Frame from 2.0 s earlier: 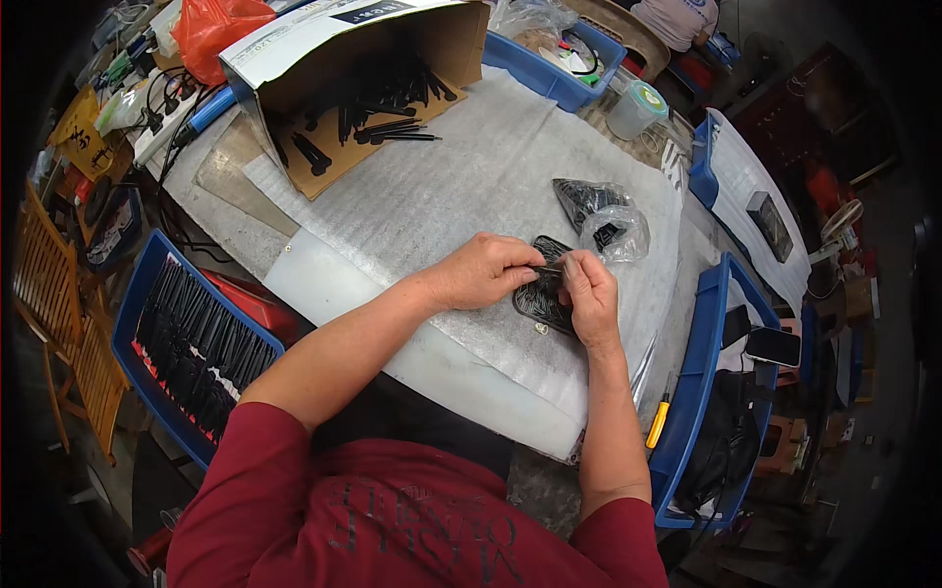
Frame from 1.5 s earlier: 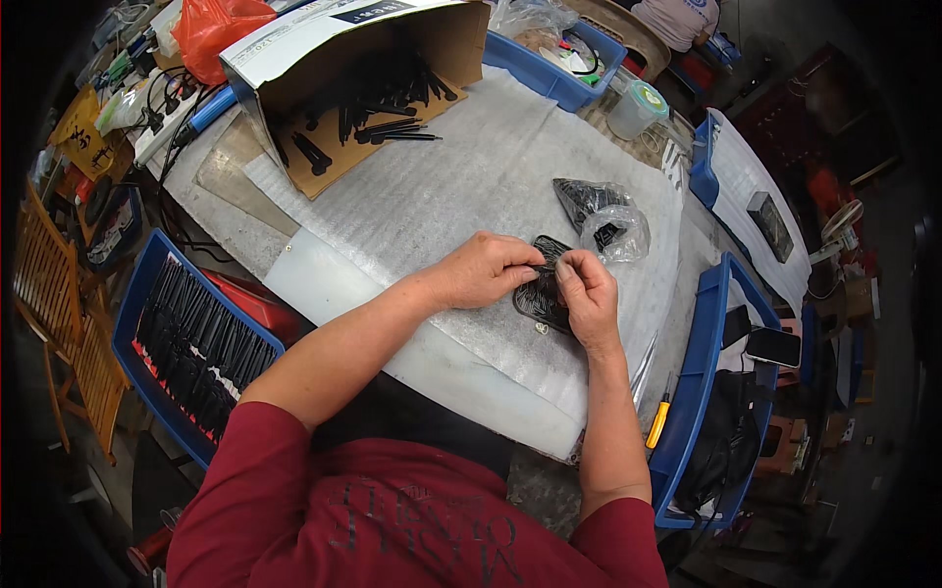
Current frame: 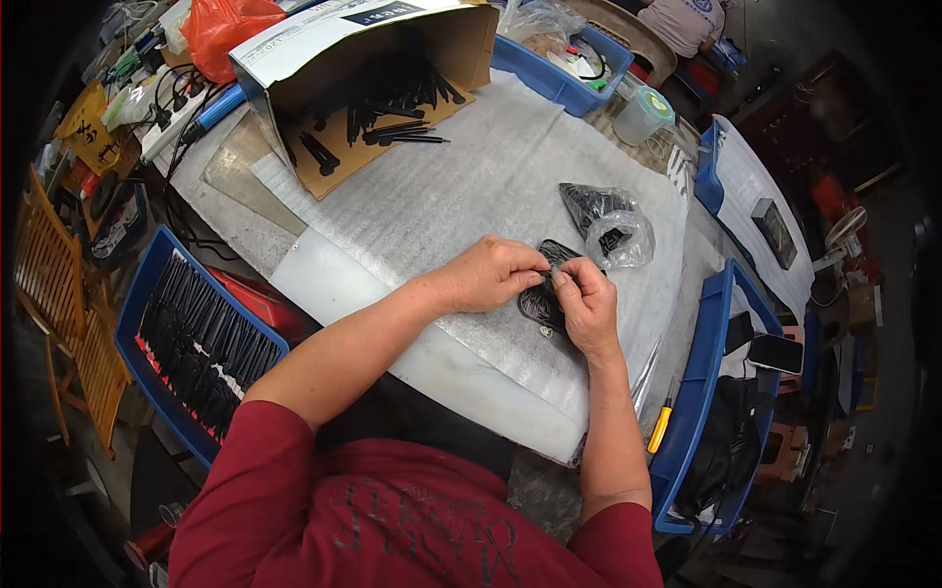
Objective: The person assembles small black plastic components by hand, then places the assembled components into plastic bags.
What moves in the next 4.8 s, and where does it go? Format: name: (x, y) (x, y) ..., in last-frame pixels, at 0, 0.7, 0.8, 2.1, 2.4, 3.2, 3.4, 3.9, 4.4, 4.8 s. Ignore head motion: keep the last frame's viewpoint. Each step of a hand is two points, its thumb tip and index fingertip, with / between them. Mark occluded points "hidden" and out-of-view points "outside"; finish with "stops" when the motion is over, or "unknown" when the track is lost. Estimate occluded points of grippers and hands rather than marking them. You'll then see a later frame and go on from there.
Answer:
black plastic rod: (545, 273) (545, 273) (545, 272) (554, 265) (536, 273) (166, 330) (161, 318) (187, 280) hidden hidden
left hand: (538, 279)/(544, 267) (538, 277)/(543, 267) (539, 276)/(544, 268) (539, 277)/(544, 266) (509, 285)/(512, 276) (169, 338)/(163, 330) (164, 328)/(159, 322) (190, 298)/(188, 285) (185, 288)/(187, 281) (184, 286)/(186, 279)
right hand: (558, 273)/(559, 278) (558, 270)/(560, 277) (558, 270)/(560, 278) (566, 259)/(564, 272) (574, 259)/(561, 258) (615, 246)/(605, 241) (612, 247)/(602, 246) (615, 250)/(605, 247) (613, 257)/(603, 256) (617, 257)/(608, 254)

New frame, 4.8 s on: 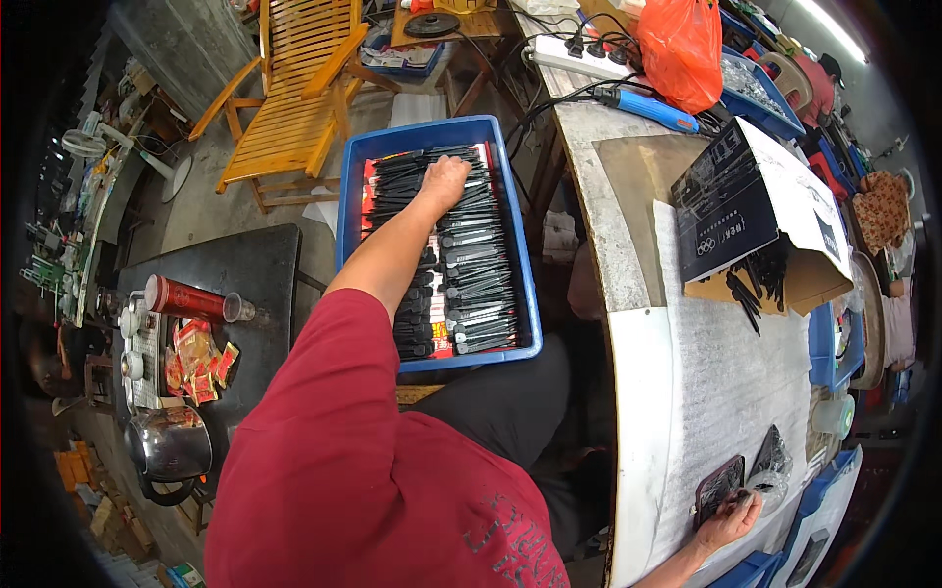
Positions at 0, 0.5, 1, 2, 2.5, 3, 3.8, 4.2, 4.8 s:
black plastic rod: (746, 309) (746, 309) (746, 309) (752, 430) (741, 443) stops
left hand: (459, 174)/(465, 171) (523, 211)/(533, 199) (719, 324)/(731, 319) (745, 432)/(751, 425) (731, 449)/(737, 446) (730, 447)/(735, 445) unknown
right hand: (752, 496)/(749, 489) (749, 494)/(749, 486) (750, 492)/(745, 490) (752, 493)/(747, 491) (740, 490)/(741, 487) (717, 497)/(721, 491) (727, 489)/(730, 489) (726, 489)/(731, 483) (735, 492)/(737, 480)

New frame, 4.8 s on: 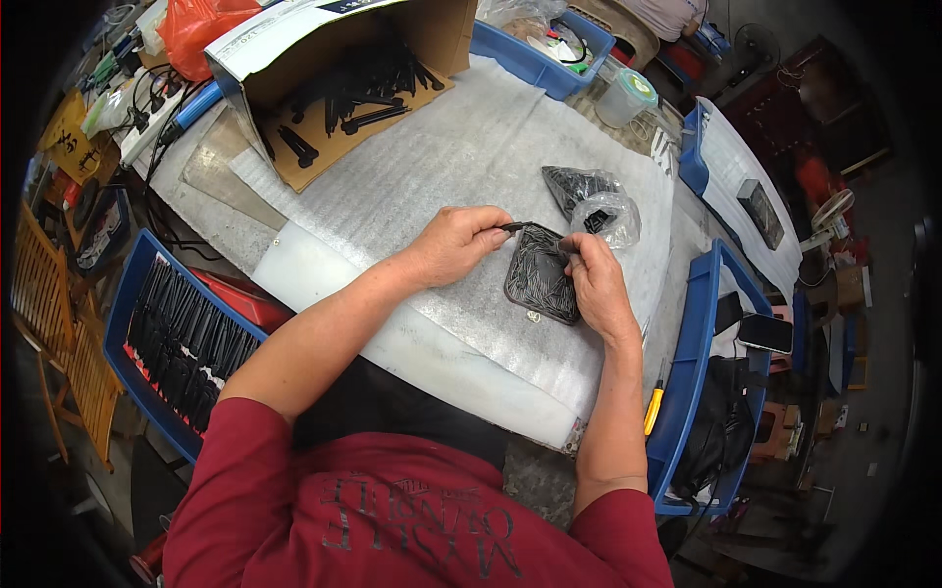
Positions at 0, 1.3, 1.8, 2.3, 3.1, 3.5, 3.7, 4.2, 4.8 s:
black plastic rod: (509, 226) (516, 241) (523, 249) (522, 250) (523, 251) (517, 245) stops
thin metal pin: (562, 248) (544, 244) (550, 248) (549, 249) (550, 251) hidden hidden hidden hidden
left hand: (505, 235)/(511, 232) (517, 252)/(517, 241) (519, 257)/(520, 247) (518, 258)/(520, 247) (516, 258)/(517, 250) (514, 254)/(514, 245) stops
right hand: (579, 254)/(569, 244) (554, 252)/(546, 241) (557, 243)/(556, 245) (557, 243)/(556, 249) (558, 244)/(553, 249) (586, 231)/(579, 231) (612, 229)/(610, 224) (594, 223)/(600, 223) (585, 236)/(585, 236)

